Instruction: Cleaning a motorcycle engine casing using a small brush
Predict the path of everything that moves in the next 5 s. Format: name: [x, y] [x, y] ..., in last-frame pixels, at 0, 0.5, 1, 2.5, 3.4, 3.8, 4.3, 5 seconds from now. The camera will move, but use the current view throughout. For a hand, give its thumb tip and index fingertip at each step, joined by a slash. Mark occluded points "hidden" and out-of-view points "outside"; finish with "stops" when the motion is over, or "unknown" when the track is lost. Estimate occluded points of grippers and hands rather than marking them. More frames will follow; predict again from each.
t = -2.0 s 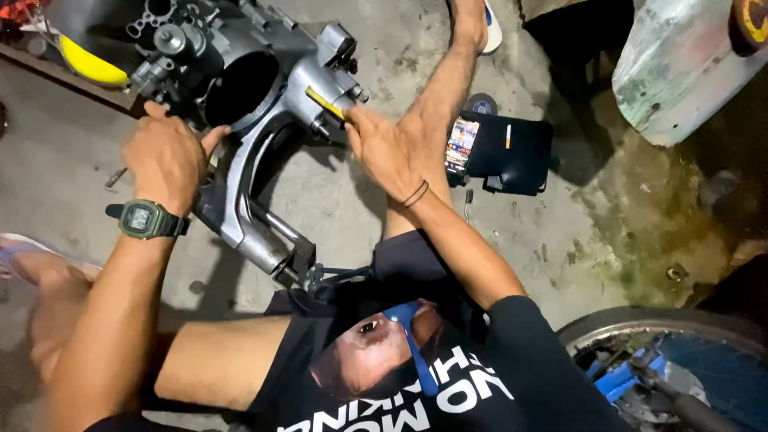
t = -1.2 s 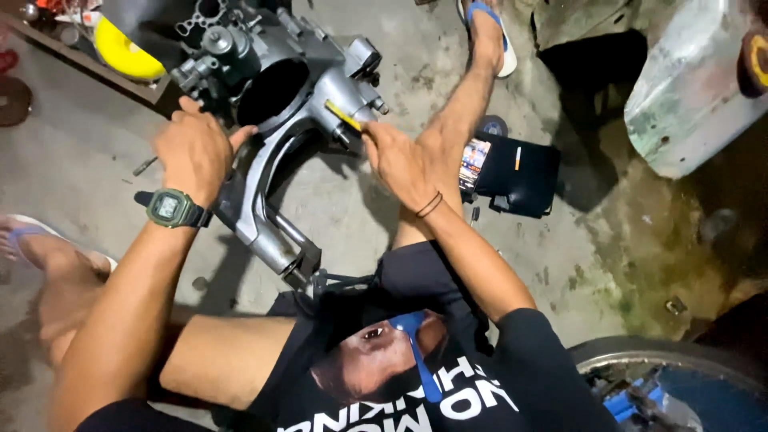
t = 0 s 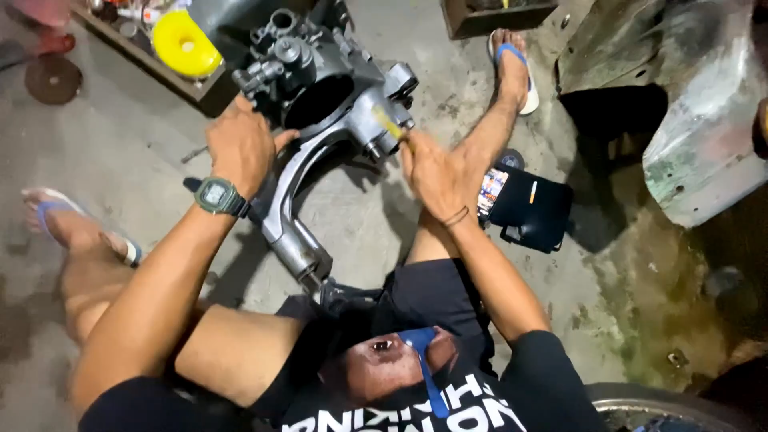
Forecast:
small yellow brush: [389, 124] [390, 120] [388, 114] [386, 107] [377, 136] [393, 118] [394, 112] [365, 139]
left hand: [299, 135]/[252, 133] [297, 136]/[246, 118] [298, 136]/[245, 116] [299, 138]/[243, 112] [294, 134]/[240, 109] [297, 135]/[243, 114] [295, 132]/[240, 105] [298, 134]/[255, 129]
right hand: [420, 144]/[422, 156] [402, 142]/[402, 140] [401, 136]/[398, 132] [400, 128]/[402, 128] [397, 159]/[394, 154] [407, 138]/[406, 134] [407, 133]/[407, 129] [381, 155]/[382, 150]

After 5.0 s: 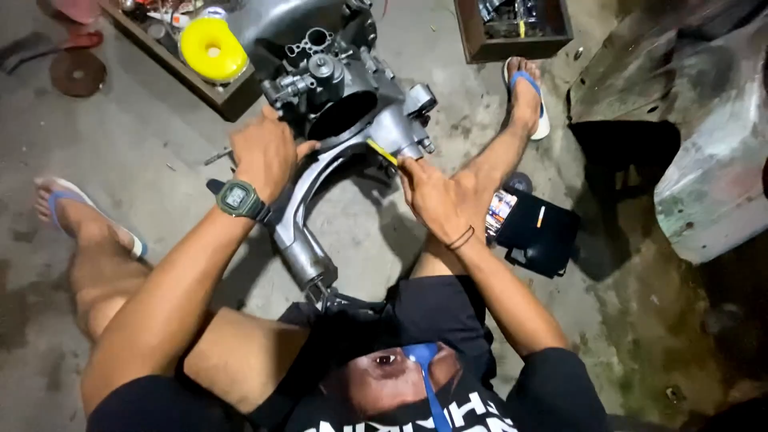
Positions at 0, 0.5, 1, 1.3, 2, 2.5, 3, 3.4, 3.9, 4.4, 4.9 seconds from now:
small yellow brush: [385, 155] [388, 144] [398, 136] [387, 148] [412, 129] [407, 127] [407, 128] [385, 149] [388, 143] [392, 144] [405, 129]
left hand: [318, 146]/[277, 138] [312, 146]/[264, 115] [316, 145]/[266, 117] [320, 148]/[282, 140] [316, 147]/[266, 117] [315, 142]/[263, 115] [315, 146]/[266, 120] [315, 148]/[266, 115] [318, 149]/[269, 124] [315, 148]/[267, 122] [315, 143]/[265, 113]
right hand: [400, 172]/[401, 167] [429, 132]/[496, 75] [404, 164]/[406, 165] [425, 135]/[517, 78] [426, 153]/[425, 152] [420, 149]/[422, 147] [419, 149]/[421, 147] [403, 171]/[403, 166] [403, 161]/[404, 158] [407, 162]/[407, 164] [424, 153]/[421, 149]

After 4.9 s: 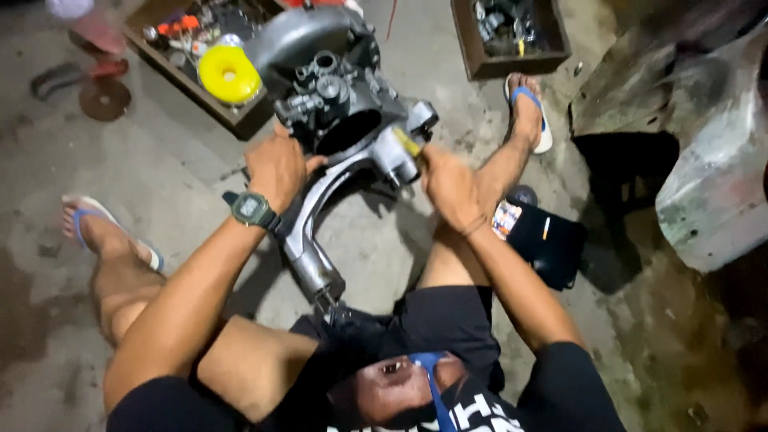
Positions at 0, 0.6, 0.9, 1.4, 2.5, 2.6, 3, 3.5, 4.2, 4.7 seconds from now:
small yellow brush: [409, 144] [388, 171] [402, 155] [400, 162] [413, 155] [410, 154] [407, 157] [405, 166] [409, 160] [417, 153]
left hand: [325, 159]/[278, 133] [328, 168]/[285, 151] [328, 163]/[283, 140] [328, 162]/[284, 148] [326, 161]/[280, 136] [322, 162]/[277, 134] [323, 158]/[280, 129] [324, 159]/[281, 134] [325, 163]/[291, 148] [329, 164]/[279, 136]
right hand: [428, 166]/[425, 162] [403, 189]/[404, 186] [416, 171]/[416, 173] [415, 179]/[416, 178] [425, 173]/[426, 169] [422, 173]/[424, 172] [421, 177]/[421, 173] [419, 185]/[419, 180] [413, 166]/[431, 156] [429, 171]/[428, 170]

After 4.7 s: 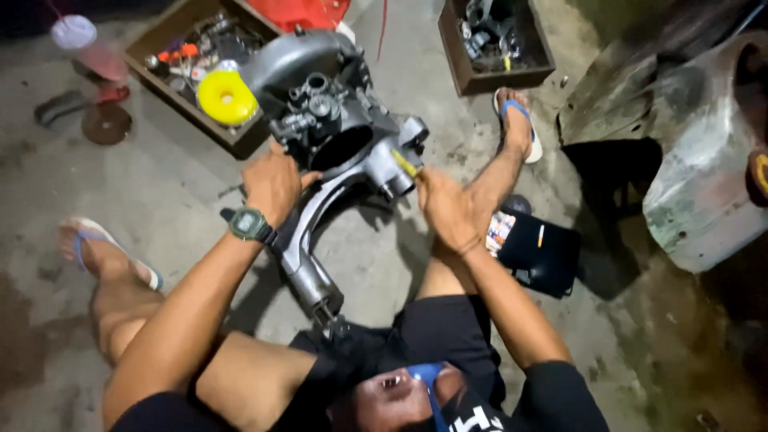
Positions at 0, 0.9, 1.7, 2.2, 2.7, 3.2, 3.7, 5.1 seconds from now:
small yellow brush: [407, 166] [400, 179] [398, 173] [405, 165] [399, 164] [394, 166] [396, 165] [389, 172]
right hand: [420, 182]/[418, 182] [414, 189]/[408, 188] [409, 190]/[410, 187] [414, 182]/[415, 179] [409, 184]/[410, 184] [403, 183]/[404, 183] [406, 181]/[408, 180] [397, 192]/[398, 191]

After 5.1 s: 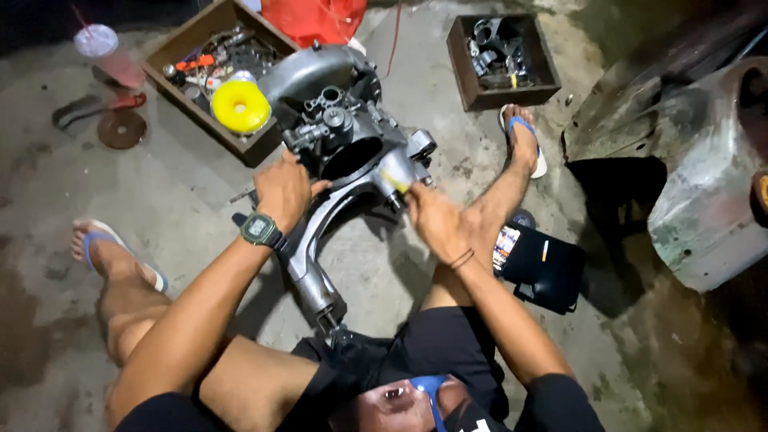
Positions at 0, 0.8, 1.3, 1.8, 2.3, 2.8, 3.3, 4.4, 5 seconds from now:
small yellow brush: [397, 182] [388, 187] [389, 187] [398, 176] [398, 177] [400, 177] [411, 172] [396, 187] [404, 173]
right hand: [404, 201]/[405, 201] [399, 203]/[402, 202] [399, 203]/[404, 199] [409, 193]/[411, 192] [407, 195]/[407, 193] [411, 194]/[412, 191] [422, 188]/[423, 189] [407, 204]/[409, 203] [414, 190]/[416, 188]

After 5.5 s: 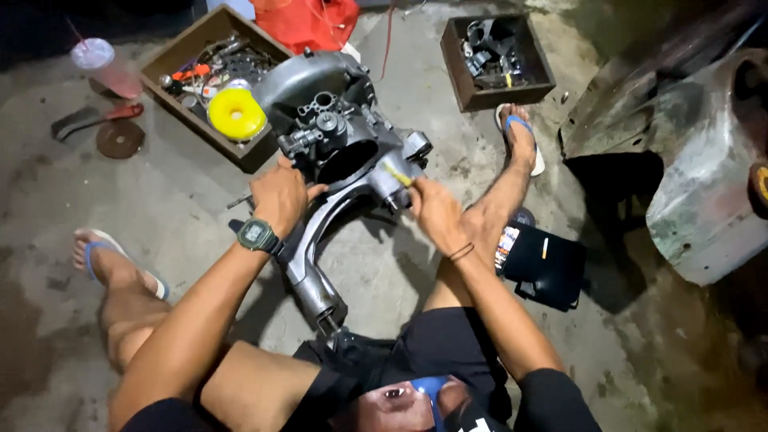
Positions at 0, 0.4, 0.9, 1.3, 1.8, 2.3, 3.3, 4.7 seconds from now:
small yellow brush: [401, 176] [388, 185] [396, 182] [379, 195] [398, 176] [398, 173] [390, 188] [398, 183]
right hand: [412, 193]/[414, 191] [401, 202]/[401, 200] [409, 199]/[409, 194] [393, 207]/[394, 206] [408, 192]/[409, 193] [408, 192]/[409, 191] [402, 203]/[405, 205] [411, 198]/[410, 195]

